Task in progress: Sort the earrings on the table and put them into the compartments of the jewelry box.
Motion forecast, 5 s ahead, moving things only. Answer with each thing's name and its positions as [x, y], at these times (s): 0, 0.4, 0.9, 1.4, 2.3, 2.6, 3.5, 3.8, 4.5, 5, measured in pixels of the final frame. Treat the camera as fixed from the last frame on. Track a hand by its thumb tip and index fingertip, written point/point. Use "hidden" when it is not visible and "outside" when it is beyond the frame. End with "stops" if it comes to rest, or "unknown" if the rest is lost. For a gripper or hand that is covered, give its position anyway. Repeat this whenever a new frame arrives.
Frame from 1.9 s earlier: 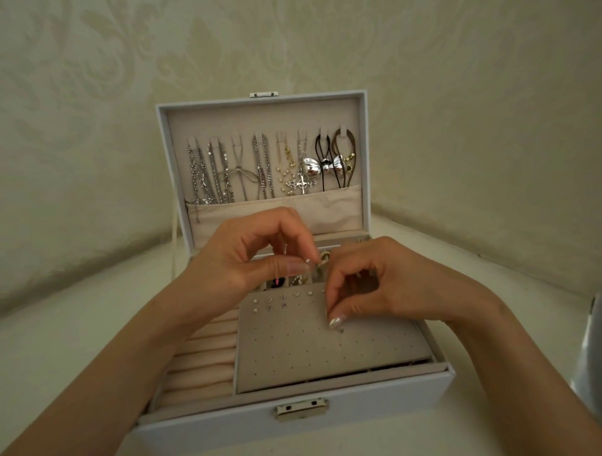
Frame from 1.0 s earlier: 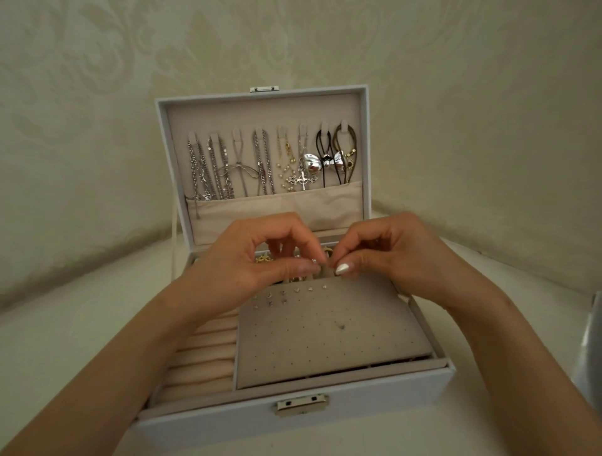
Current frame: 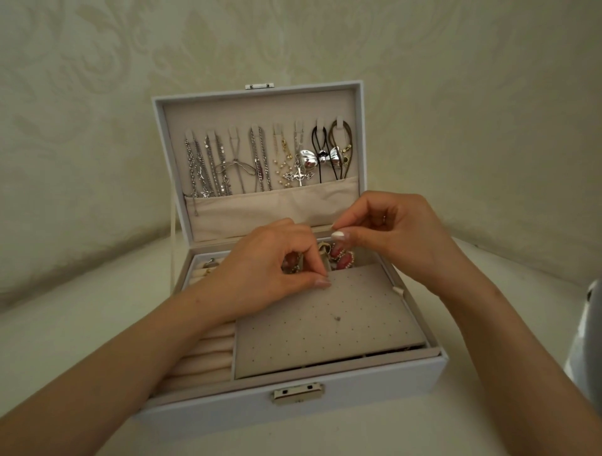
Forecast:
small silver stud earring: [332, 232] [330, 232] [335, 235] [318, 251] [301, 246] [298, 249] [297, 250] [304, 279] [293, 241] [289, 244]
small silver stud earring: [337, 318] [337, 318] [337, 318] [337, 318] [331, 323] [326, 318] [330, 249] [334, 237] hidden hidden
left hand: [338, 287]/[327, 277] [338, 286]/[330, 280] [332, 289]/[317, 295] [321, 258]/[329, 245] [309, 251]/[305, 242] [310, 255]/[305, 231] [308, 259]/[297, 249] [311, 286]/[306, 276] [298, 244]/[297, 246] [300, 252]/[294, 247]
right hand: [334, 238]/[336, 231] [332, 237]/[334, 230] [334, 248]/[327, 227] [318, 262]/[343, 232] [324, 331]/[323, 315] [320, 320]/[319, 308] [332, 250]/[332, 244] [335, 241]/[333, 231] [338, 244]/[326, 225] [332, 245]/[316, 232]

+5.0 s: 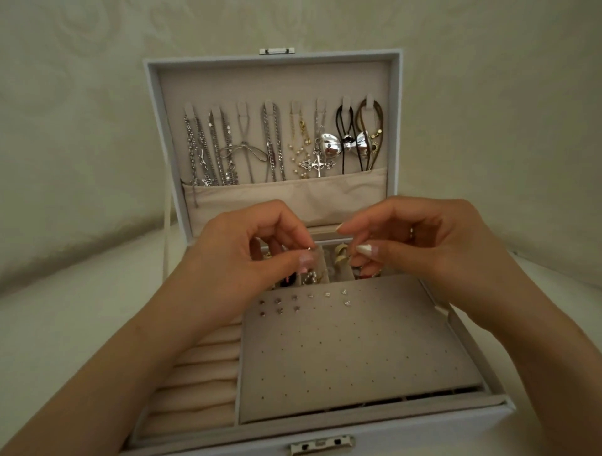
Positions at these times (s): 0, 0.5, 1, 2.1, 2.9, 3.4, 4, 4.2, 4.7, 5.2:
small silver stud earring: [310, 249] [325, 269] [337, 297] [333, 305] stops
small silver stud earring: hidden hidden hidden hidden [348, 261] [343, 281] [319, 298] [321, 300] [319, 303] hidden
left hand: [321, 258]/[315, 253] [329, 277]/[331, 270] [343, 304]/[341, 300] [346, 308]/[334, 307] [323, 261]/[322, 254] [351, 284]/[348, 271] [330, 297]/[329, 275] [329, 303]/[319, 300] [331, 303]/[319, 305] [324, 338]/[317, 334]
right hand: [361, 251]/[344, 235] [353, 265]/[337, 242] [357, 262]/[344, 236] [354, 264]/[341, 237] [349, 268]/[330, 190] [342, 288]/[317, 203] [344, 252]/[331, 240] [344, 249]/[331, 241] [342, 254]/[331, 248] [350, 247]/[333, 245]

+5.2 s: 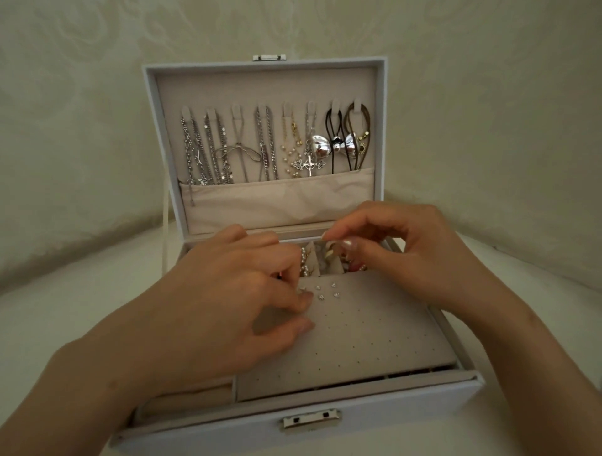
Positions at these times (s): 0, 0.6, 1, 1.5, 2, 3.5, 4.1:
white jewelry box: [293, 267] [293, 267] [293, 267] [293, 267] [293, 267] [292, 304] [292, 309]
left hand: [314, 324]/[308, 323] [321, 376]/[319, 307] [312, 372]/[303, 308] [247, 344]/[236, 306] [239, 328]/[234, 304] [110, 266]/[181, 256] [129, 327]/[167, 292]
right hand: [339, 242]/[323, 240] [380, 342]/[361, 319] [366, 330]/[361, 295] [360, 322]/[364, 294] [335, 419]/[342, 279] [417, 250]/[390, 234] [415, 340]/[478, 304]

